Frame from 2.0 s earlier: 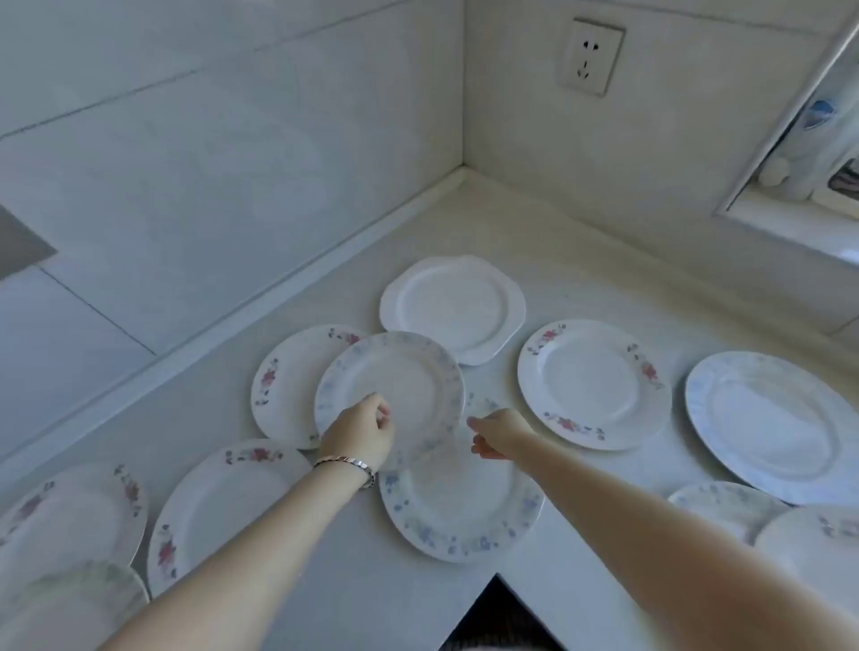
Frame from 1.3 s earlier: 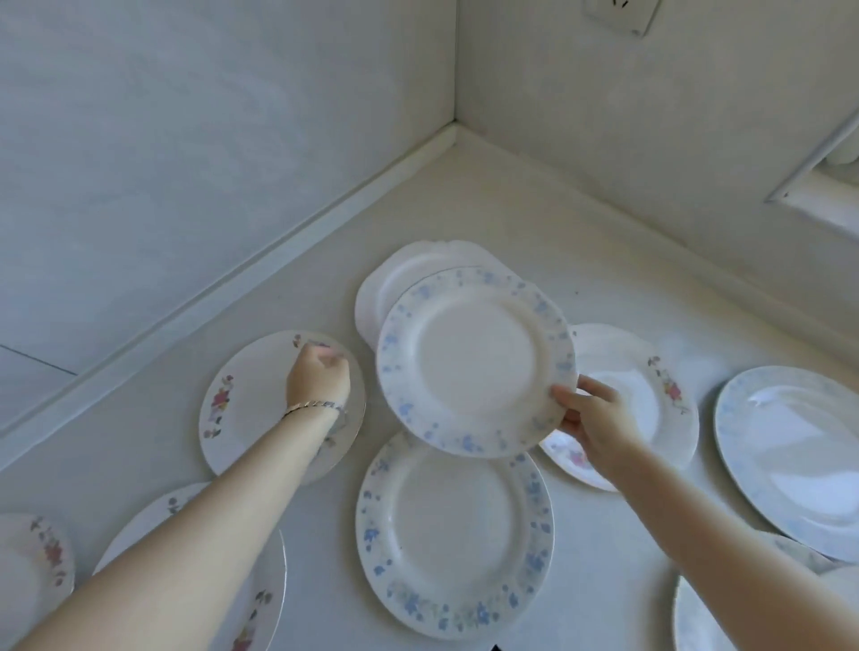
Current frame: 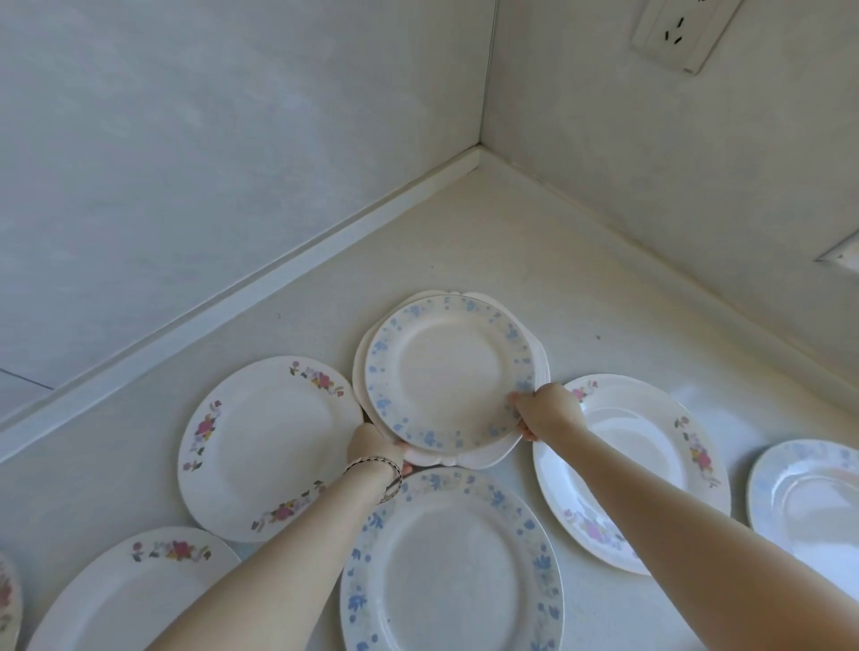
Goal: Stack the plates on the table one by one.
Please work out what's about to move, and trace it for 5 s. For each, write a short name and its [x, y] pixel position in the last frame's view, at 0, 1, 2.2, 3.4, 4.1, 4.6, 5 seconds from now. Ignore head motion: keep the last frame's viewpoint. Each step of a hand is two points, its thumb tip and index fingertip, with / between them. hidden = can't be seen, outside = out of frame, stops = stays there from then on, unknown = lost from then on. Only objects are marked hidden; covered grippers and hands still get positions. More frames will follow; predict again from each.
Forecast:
white scalloped plate: [451, 380] [451, 380] [451, 380] [451, 380] [443, 394] [471, 532] [462, 557]
blue-flowered plate: [452, 575] [450, 607] [452, 384] [453, 372] [442, 376] [476, 518] hidden
pink-flowered plate: [631, 472] [631, 472] [631, 472] [634, 465] [525, 413] [513, 492] [473, 572]
left hand: [409, 453]/[404, 447] [439, 456]/[408, 465] [377, 384]/[369, 401] [411, 439]/[389, 412] [425, 459]/[407, 423] [418, 597]/[390, 527] [357, 627]/[368, 582]
right hand: [518, 399]/[520, 419] [498, 534]/[527, 536] [510, 382]/[530, 380] [600, 516]/[598, 510] [580, 487]/[579, 484] [578, 574]/[573, 564] [553, 619]/outside

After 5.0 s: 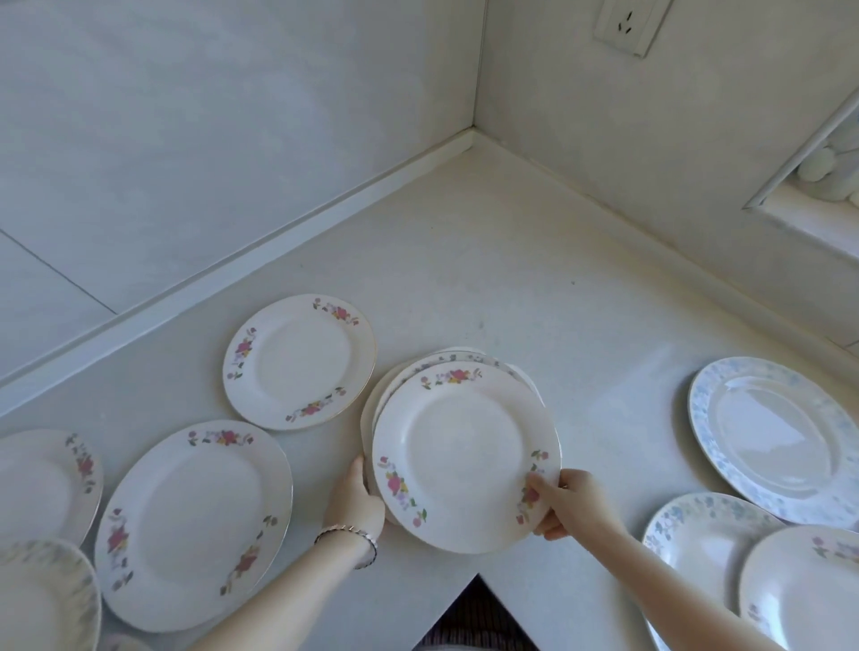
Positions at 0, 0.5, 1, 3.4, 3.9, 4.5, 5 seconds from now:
pink-flowered plate: [298, 361] [298, 361] [299, 361] [453, 442] [465, 442] hidden hidden
pale blue-flowered plate: [778, 439] [778, 439] [778, 439] [780, 437] [650, 392] [475, 462] [460, 445]
left hand: [373, 486]/[381, 459] [397, 474]/[384, 428] [309, 400]/[317, 402] [394, 451]/[362, 428] [404, 415]/[381, 387] [404, 468]/[388, 475] [391, 452]/[376, 458]
right hand: [528, 476]/[531, 499] [525, 449]/[559, 423] [515, 455]/[541, 436] [731, 449]/[681, 447] [629, 456]/[631, 442] [532, 530]/[523, 513] [518, 485]/[528, 518]

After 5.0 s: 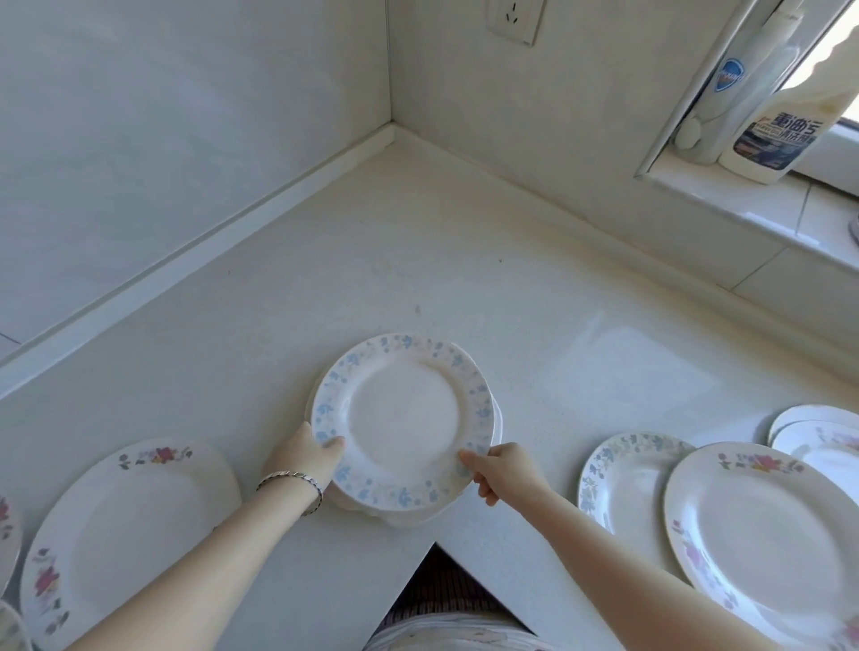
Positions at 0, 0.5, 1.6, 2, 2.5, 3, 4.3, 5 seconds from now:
pink-flowered plate: [768, 544] [780, 551] [554, 438] [407, 433] [401, 417] [399, 414] [399, 414] hidden
green-and-blue floral plate: [642, 510] [642, 510] [642, 510] [642, 510] [642, 510] [683, 534] [429, 415] [406, 413]
left hand: [336, 440]/[323, 448] [440, 454]/[440, 416] [452, 377]/[465, 420] [326, 411]/[313, 449] [324, 398]/[306, 427] [342, 420]/[310, 414] [337, 424]/[317, 388] [317, 408]/[324, 389]
right hand: [462, 451]/[474, 479] [671, 515]/[669, 526] [654, 474]/[658, 477] [488, 427]/[497, 444] [499, 419]/[509, 458] [604, 512]/[590, 509] [477, 469]/[465, 472] [468, 360]/[463, 350]

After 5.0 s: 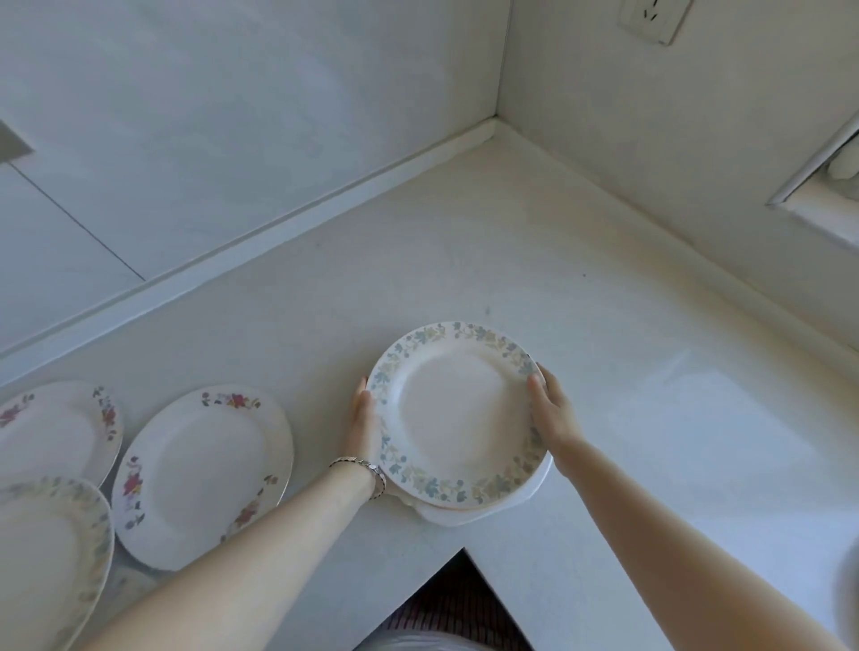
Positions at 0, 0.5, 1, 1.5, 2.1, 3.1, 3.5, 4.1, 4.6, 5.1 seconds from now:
pink-flowered plate: [203, 475] [203, 475] [202, 469] [315, 391] [467, 432] [462, 406] stops
green-and-blue floral plate: [40, 564] [40, 564] [40, 564] [40, 564] [40, 564] [40, 564] [40, 564] outside [92, 541] [348, 429]
blue-flowered plate: [121, 597] [121, 597] [121, 597] [121, 597] [121, 597] [121, 597] [121, 597] [121, 597] outside [38, 586]
left hand: [375, 390]/[383, 373] [289, 446]/[255, 450] [230, 527]/[234, 505] [298, 479]/[286, 453] [394, 463]/[386, 447] [322, 436]/[319, 421] outside outside outside outside
right hand: [531, 374]/[527, 361] [529, 377]/[524, 366] [529, 375]/[529, 364] [532, 367]/[537, 358] [526, 417]/[547, 388] [417, 425]/[415, 399] [96, 547]/[149, 510] [132, 506]/[128, 521] [235, 483]/[225, 492] [427, 435]/[422, 436]

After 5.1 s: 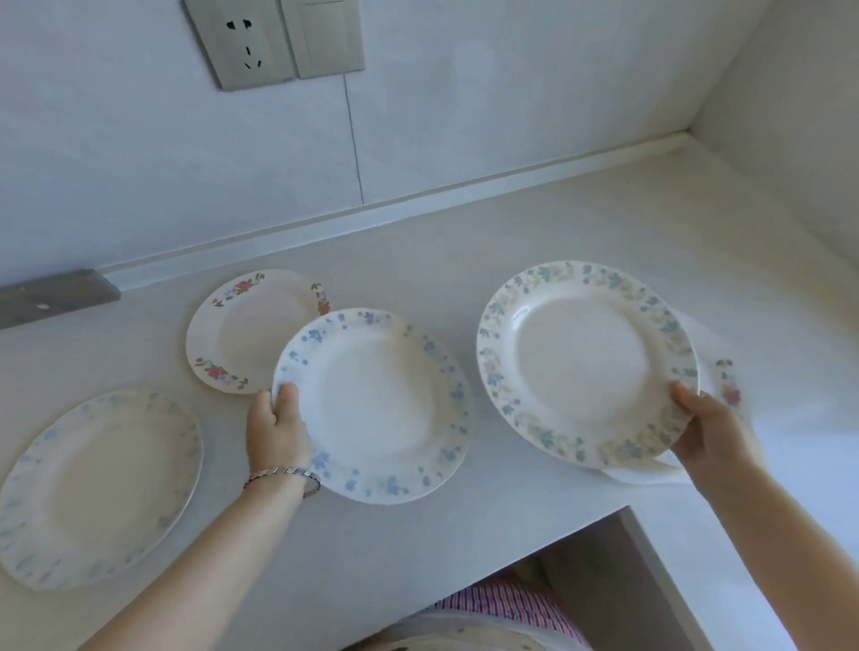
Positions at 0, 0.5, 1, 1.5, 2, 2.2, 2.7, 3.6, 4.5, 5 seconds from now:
green-and-blue floral plate: [587, 365] [715, 395] [694, 391] [665, 385] hidden hidden hidden hidden hidden hidden
blue-flowered plate: [372, 405] [522, 336] [539, 328] [522, 320] [666, 376] [678, 393] [658, 385] stops
pink-flowered plate: [258, 332] [258, 332] [258, 332] [258, 332] [258, 332] [258, 332] [258, 332] [258, 332] [266, 329] [294, 341]
pale blue-flowered plate: [99, 489] [99, 489] [99, 489] [99, 489] [99, 489] [99, 489] [99, 489] [99, 489] [99, 489] [135, 481]
left hand: [288, 385]/[290, 413] [425, 346]/[452, 364] [447, 321]/[471, 341] [434, 312]/[456, 332] [581, 332]/[583, 351] [597, 354]/[582, 383] [586, 344]/[586, 347] [472, 371]/[489, 377] [48, 536]/[68, 529] [31, 526]/[47, 551]
right hand: [664, 389]/[668, 387] [782, 415]/[789, 421] [768, 407]/[772, 440] [715, 377]/[729, 365] [742, 357]/[752, 343] [753, 381]/[767, 362] [727, 385]/[749, 365] [618, 362]/[598, 355] [270, 364]/[286, 367] [309, 378]/[315, 369]

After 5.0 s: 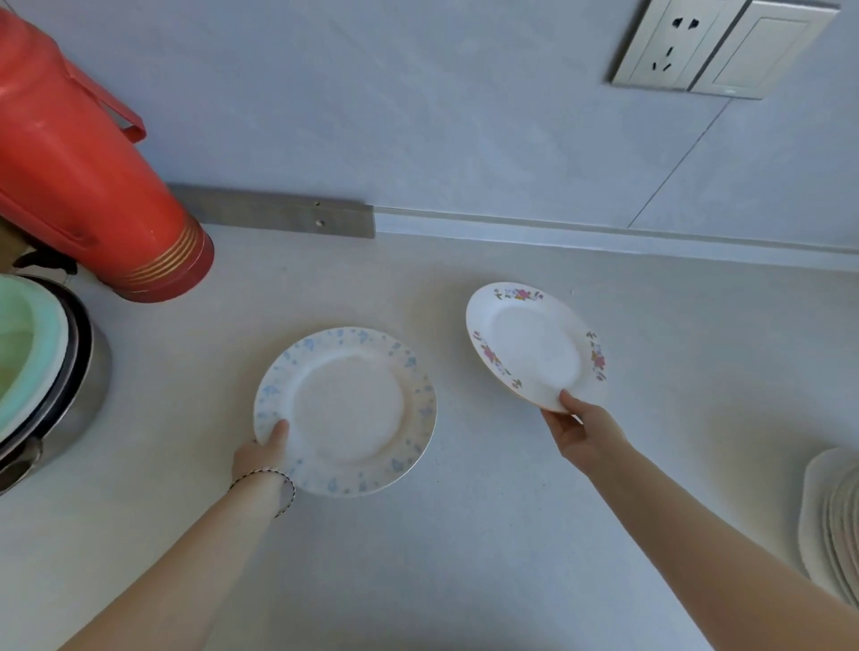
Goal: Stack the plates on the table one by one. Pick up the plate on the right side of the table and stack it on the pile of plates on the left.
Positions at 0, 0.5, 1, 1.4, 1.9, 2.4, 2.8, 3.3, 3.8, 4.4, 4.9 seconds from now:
pink-flowered plate: [537, 348] [732, 406] outside outside outside outside hidden hidden hidden hidden hidden
pale blue-flowered plate: [345, 411] [448, 374] [795, 416] outside outside outside outside outside outside outside outside
left hand: [285, 423]/[282, 447] [392, 391]/[396, 416] [749, 421]/[780, 456] outside outside outside outside outside outside outside outside
right hand: [550, 394]/[552, 386] [780, 476]/[780, 465] outside outside outside outside outside outside outside outside outside

